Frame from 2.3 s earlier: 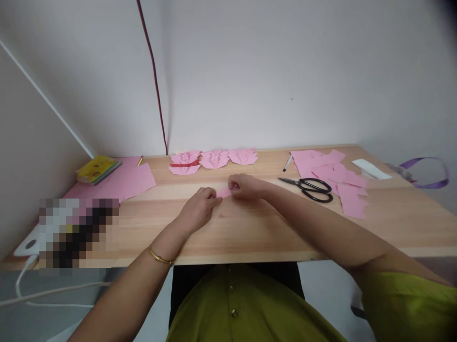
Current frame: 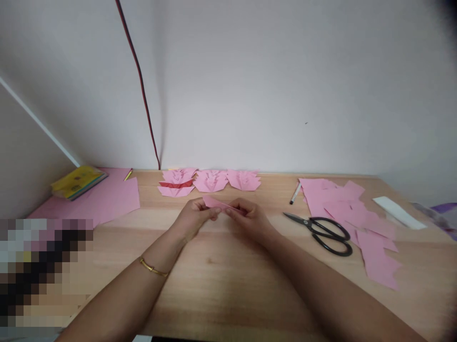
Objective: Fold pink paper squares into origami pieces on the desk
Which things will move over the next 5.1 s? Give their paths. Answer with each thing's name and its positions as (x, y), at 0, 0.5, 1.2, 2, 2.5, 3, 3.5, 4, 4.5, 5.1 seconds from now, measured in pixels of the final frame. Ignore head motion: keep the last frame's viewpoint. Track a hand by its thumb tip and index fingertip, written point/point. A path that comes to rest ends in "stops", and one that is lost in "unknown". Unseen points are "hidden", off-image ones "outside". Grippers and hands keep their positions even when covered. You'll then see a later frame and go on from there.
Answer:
small folded pink paper: (218, 205) (217, 207) (218, 203) (218, 205) (218, 206) (217, 208) (218, 210) (219, 207) (219, 211) (227, 221)
left hand: (222, 210)/(221, 209) (227, 211)/(226, 215) (223, 206)/(226, 203) (227, 211)/(225, 203) (227, 212)/(224, 210) (227, 209)/(227, 210) (227, 211)/(226, 211) (227, 209)/(228, 212) (226, 210)/(224, 215) (225, 218)/(227, 221)
right hand: (227, 210)/(227, 213) (229, 211)/(229, 212) (232, 208)/(236, 208) (228, 212)/(224, 208) (229, 212)/(229, 212) (230, 211)/(233, 211) (230, 212)/(230, 215) (232, 210)/(234, 215) (233, 211)/(236, 217) (231, 219)/(234, 222)

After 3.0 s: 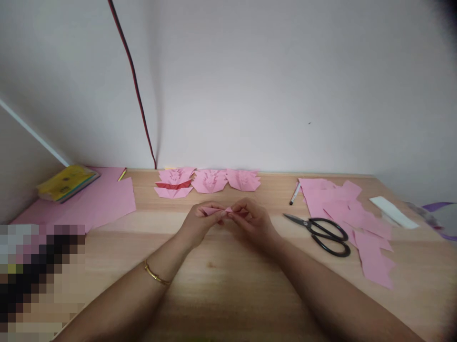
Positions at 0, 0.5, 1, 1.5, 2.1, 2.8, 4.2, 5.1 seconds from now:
small folded pink paper: (218, 211) (219, 213) (220, 210) (220, 214) (228, 223) (233, 226) (231, 225) (226, 224)
left hand: (229, 213)/(229, 213) (229, 215)/(227, 214) (229, 212)/(229, 214) (227, 213)/(226, 218) (226, 221)/(228, 224) (216, 242)/(228, 235) (224, 243)/(227, 239) (225, 244)/(225, 239)
right hand: (232, 214)/(234, 214) (231, 215)/(232, 218) (234, 213)/(236, 218) (234, 214)/(237, 220) (232, 221)/(235, 224) (237, 224)/(232, 224) (241, 234)/(236, 237) (230, 226)/(228, 226)

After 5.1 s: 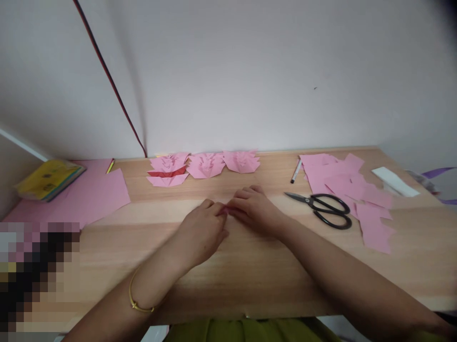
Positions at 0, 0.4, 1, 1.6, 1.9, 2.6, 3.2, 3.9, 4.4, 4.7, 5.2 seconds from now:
small folded pink paper: (226, 209) (222, 208) (223, 207) (225, 208) (225, 206) (229, 206) (221, 215) (229, 201) (231, 201) (231, 201) (225, 199)
left hand: (226, 228)/(225, 223) (217, 223)/(213, 227) (220, 224)/(212, 227) (217, 208)/(215, 205) (219, 206)/(215, 209) (226, 208)/(229, 212) (227, 208)/(233, 204) (231, 205)/(230, 202) stops
right hand: (230, 210)/(228, 210) (232, 210)/(229, 210) (235, 211)/(234, 204) (233, 214)/(231, 204) (233, 208)/(231, 200) (233, 207)/(233, 211) (239, 206)/(234, 207) (237, 201)/(234, 206) (238, 201)/(240, 209) (237, 203)/(240, 211) (238, 204)/(237, 206)

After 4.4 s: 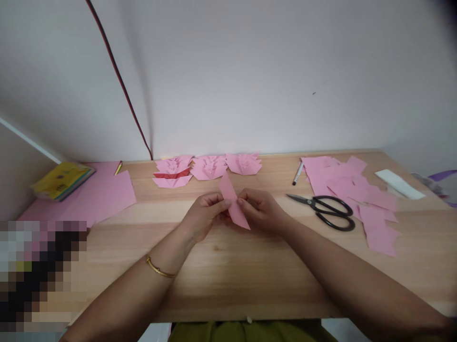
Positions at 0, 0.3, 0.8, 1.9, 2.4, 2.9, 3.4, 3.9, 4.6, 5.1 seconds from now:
small folded pink paper: (233, 201) (233, 202) (227, 200) (224, 202) (223, 202) stops
left hand: (233, 202)/(233, 205) (233, 203)/(233, 206) (234, 205)/(233, 202) (232, 200)/(235, 204) (234, 203)/(237, 209) (235, 205)/(240, 214) (235, 207)/(239, 214) (235, 207)/(238, 214) (236, 206)/(236, 208) (238, 208)/(239, 213)
right hand: (240, 202)/(242, 210) (239, 203)/(242, 212) (240, 204)/(238, 206) (240, 203)/(237, 202) (238, 205)/(242, 210) (237, 207)/(243, 210) (236, 208)/(242, 210) (237, 209)/(244, 211) (237, 207)/(241, 208) (239, 204)/(242, 208)

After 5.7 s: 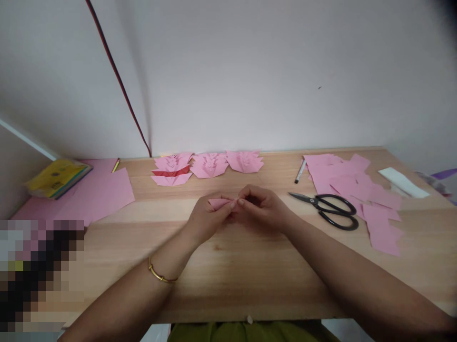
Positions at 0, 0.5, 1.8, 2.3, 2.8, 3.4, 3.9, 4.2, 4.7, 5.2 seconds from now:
left hand: (239, 204)/(241, 210) (234, 204)/(235, 212) (236, 204)/(237, 209) (237, 207)/(231, 218) (238, 212)/(228, 221) (239, 206)/(228, 217) (240, 209)/(238, 211) (239, 206)/(240, 207) (245, 213)/(244, 214) (252, 237)/(249, 245)

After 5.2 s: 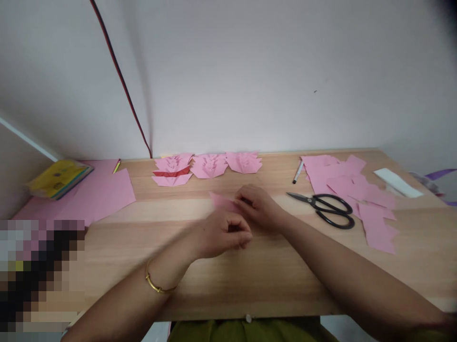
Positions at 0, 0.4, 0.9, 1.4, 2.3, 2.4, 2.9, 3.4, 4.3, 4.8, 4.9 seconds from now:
small folded pink paper: (226, 203) (232, 204) (231, 203) (234, 204) (238, 204) (236, 205) (234, 205) (236, 205) (229, 202) (226, 202) (224, 202)
left hand: (251, 235)/(248, 243) (228, 206)/(230, 209) (226, 206)/(231, 206) (231, 206)/(232, 209) (228, 206)/(231, 208) (228, 206)/(231, 208) (229, 207)/(232, 210) (227, 208)/(231, 208) (228, 211)/(234, 206) (214, 212)/(212, 215) (212, 212)/(210, 216)
right hand: (236, 202)/(240, 207) (232, 201)/(237, 202) (234, 201)/(236, 204) (239, 205)/(237, 207) (250, 204)/(245, 202) (245, 202)/(242, 202) (239, 207)/(239, 207) (244, 207)/(243, 205) (237, 204)/(231, 202) stops

